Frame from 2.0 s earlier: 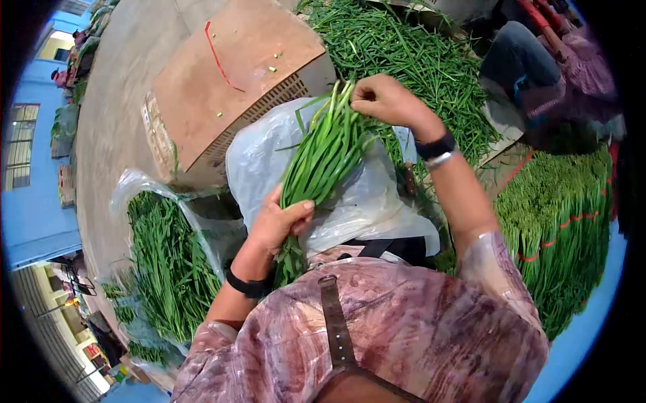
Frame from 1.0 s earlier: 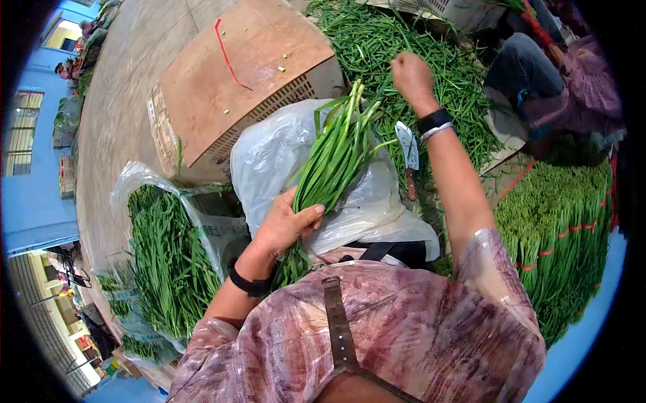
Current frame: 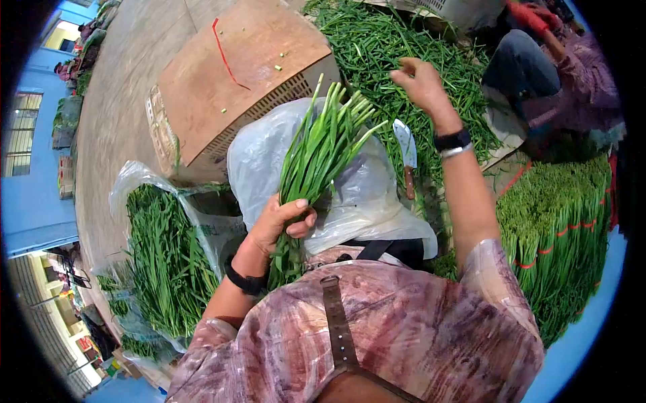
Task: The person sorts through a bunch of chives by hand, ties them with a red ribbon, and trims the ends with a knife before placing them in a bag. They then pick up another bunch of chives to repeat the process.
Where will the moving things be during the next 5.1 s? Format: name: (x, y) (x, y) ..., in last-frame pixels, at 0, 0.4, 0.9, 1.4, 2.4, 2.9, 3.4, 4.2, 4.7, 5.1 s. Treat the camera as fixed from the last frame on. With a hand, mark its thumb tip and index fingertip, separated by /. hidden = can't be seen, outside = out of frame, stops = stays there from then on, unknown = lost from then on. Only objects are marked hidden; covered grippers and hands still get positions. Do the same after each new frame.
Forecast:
small bunch of chives: (311, 169) (299, 163) (298, 172) (302, 173) (304, 183) (303, 178) (294, 178) stops
left hand: (307, 201)/(312, 196) (294, 206)/(311, 190) (286, 191)/(304, 189) (294, 190)/(308, 189) (302, 197)/(318, 186) (298, 203)/(315, 186) (288, 205)/(299, 200) (288, 198)/(305, 191) (281, 198)/(293, 210) (286, 194)/(288, 213)
right hand: (390, 73)/(402, 63) (349, 79)/(347, 64) (365, 114)/(360, 101) (332, 105)/(345, 106) (355, 100)/(353, 93) (415, 58)/(420, 50) (373, 140)/(369, 128) (390, 131)/(389, 132) (385, 112)/(382, 109) (424, 103)/(424, 106)

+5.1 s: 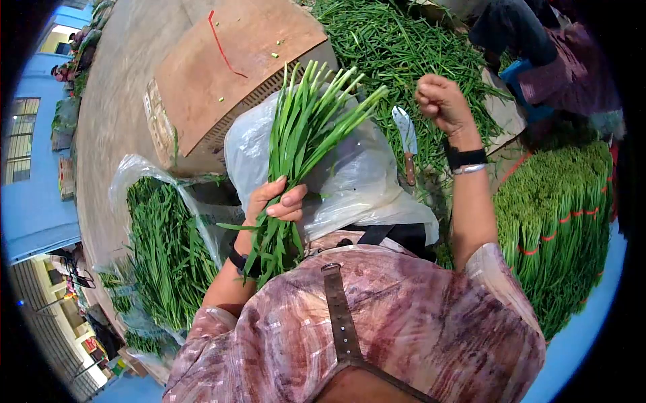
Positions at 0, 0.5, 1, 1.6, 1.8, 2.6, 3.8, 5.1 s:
small bunch of chives: (295, 159) (296, 153) (296, 153) (300, 140) (309, 140) (283, 160) (338, 35) (346, 111)
left hand: (283, 176)/(285, 195) (280, 171)/(283, 193) (284, 175)/(291, 189) (293, 180)/(296, 159) (258, 166)/(291, 128) (256, 168)/(254, 142) (281, 86)/(329, 78) (346, 161)/(355, 164)
right hand: (421, 84)/(420, 87) (367, 87)/(357, 79) (373, 97)/(366, 92) (392, 78)/(376, 83) (419, 63)/(386, 67) (360, 152)/(348, 101) (324, 15)/(304, 12) (463, 116)/(460, 110)

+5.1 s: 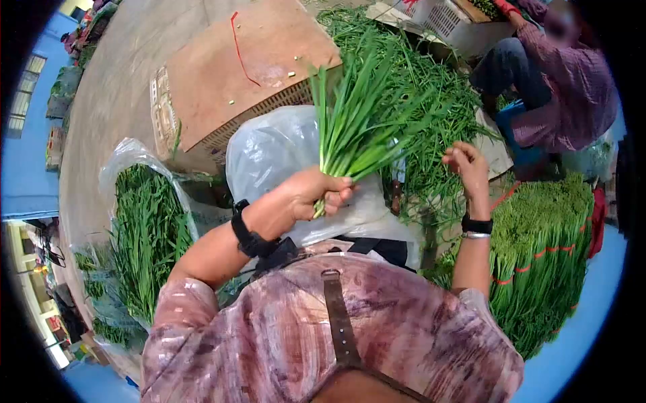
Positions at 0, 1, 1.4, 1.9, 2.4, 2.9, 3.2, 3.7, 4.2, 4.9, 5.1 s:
small bunch of chives: (355, 136) (322, 163) (318, 177) (319, 171) (319, 173) (318, 174) (309, 174) (309, 169) (307, 170) (297, 175) (296, 178)
left hand: (349, 182)/(356, 185) (288, 221)/(287, 224) (282, 225)/(295, 230) (277, 227)/(291, 229) (279, 229)/(291, 231) (281, 232)/(289, 226) (283, 228)/(285, 228) (296, 211)/(293, 221) (298, 208)/(296, 217) (292, 210)/(295, 221) (297, 213)/(299, 221)
right hand: (455, 153)/(453, 147) (289, 217)/(255, 190) (401, 120)/(397, 114) (405, 97)/(397, 102) (381, 115)/(379, 122) (401, 104)/(397, 96) (428, 90)/(423, 79) (389, 177)/(362, 146) (381, 203)/(341, 162) (523, 87)/(518, 75) (459, 130)/(463, 95)

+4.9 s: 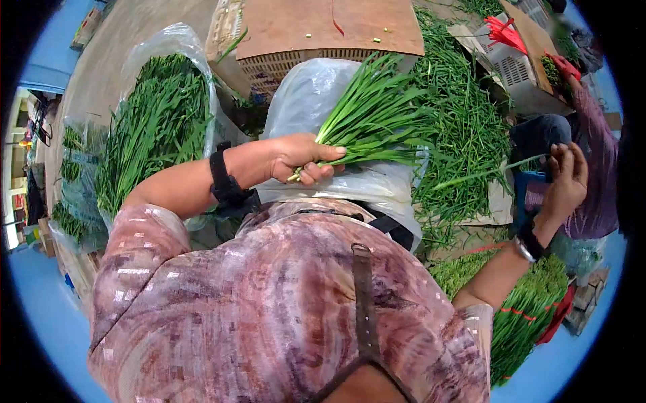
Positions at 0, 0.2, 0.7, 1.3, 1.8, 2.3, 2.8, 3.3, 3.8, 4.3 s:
small bunch of chives: (361, 123) (366, 123) (368, 129) (368, 138) (380, 43) outside outside stops
red ribbon: (335, 20) (335, 20) (335, 20) (335, 20) (335, 20) outside outside outside stops
left hand: (342, 153)/(337, 167) (353, 156)/(348, 166) (344, 160)/(337, 164) (325, 183)/(316, 181) (331, 20)/(342, 30) (336, 26)/(336, 19) (329, 26)/(331, 17) outside outside outside
right hand: (569, 152)/(568, 142) (518, 154)/(530, 131) (473, 178)/(481, 168) (351, 149)/(337, 117) (391, 41)/(382, 28) outside outside (334, 3)/outside stops

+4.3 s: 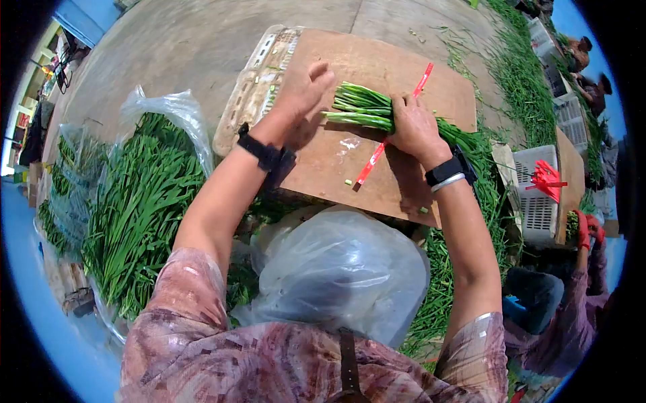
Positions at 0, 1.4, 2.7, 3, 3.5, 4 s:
small bunch of chives: (404, 116) (402, 118) hidden (405, 131) stops
red ribbon: (395, 127) (401, 124) (384, 141) stops
clear plastic bag of chives: (141, 210) (141, 210) (141, 210) (152, 236) (149, 239) (147, 244)
left hand: (332, 77)/(327, 65) (388, 174)/(388, 165) (102, 307)/(85, 305) (108, 299)/(89, 286) (113, 303)/(111, 300) (117, 306)/(117, 302)
right hand: (393, 133)/(396, 99) (386, 127)/(396, 103) (271, 189)/(266, 167) (140, 287)/(133, 273) (110, 306)/(88, 307) (113, 302)/(109, 299)

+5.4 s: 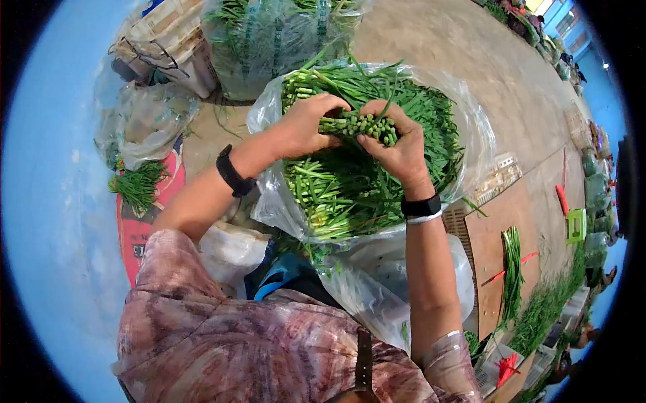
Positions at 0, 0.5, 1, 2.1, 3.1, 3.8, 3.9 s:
thick bunch of chives: (365, 127) (386, 116) (403, 118) (452, 161) (534, 284) (474, 329) (471, 330)
left hand: (337, 142)/(348, 109) (369, 114)/(365, 102) (399, 116)/(395, 108) (456, 131)/(450, 116) (590, 288)/(609, 188) (476, 338)/(471, 333) (475, 334)/(471, 330)
right hand: (362, 138)/(367, 114) (374, 128)/(397, 82) (394, 121)/(430, 81) (496, 153)/(507, 144) (591, 288)/(594, 265) (544, 302)/(540, 298) (543, 304)/(539, 301)

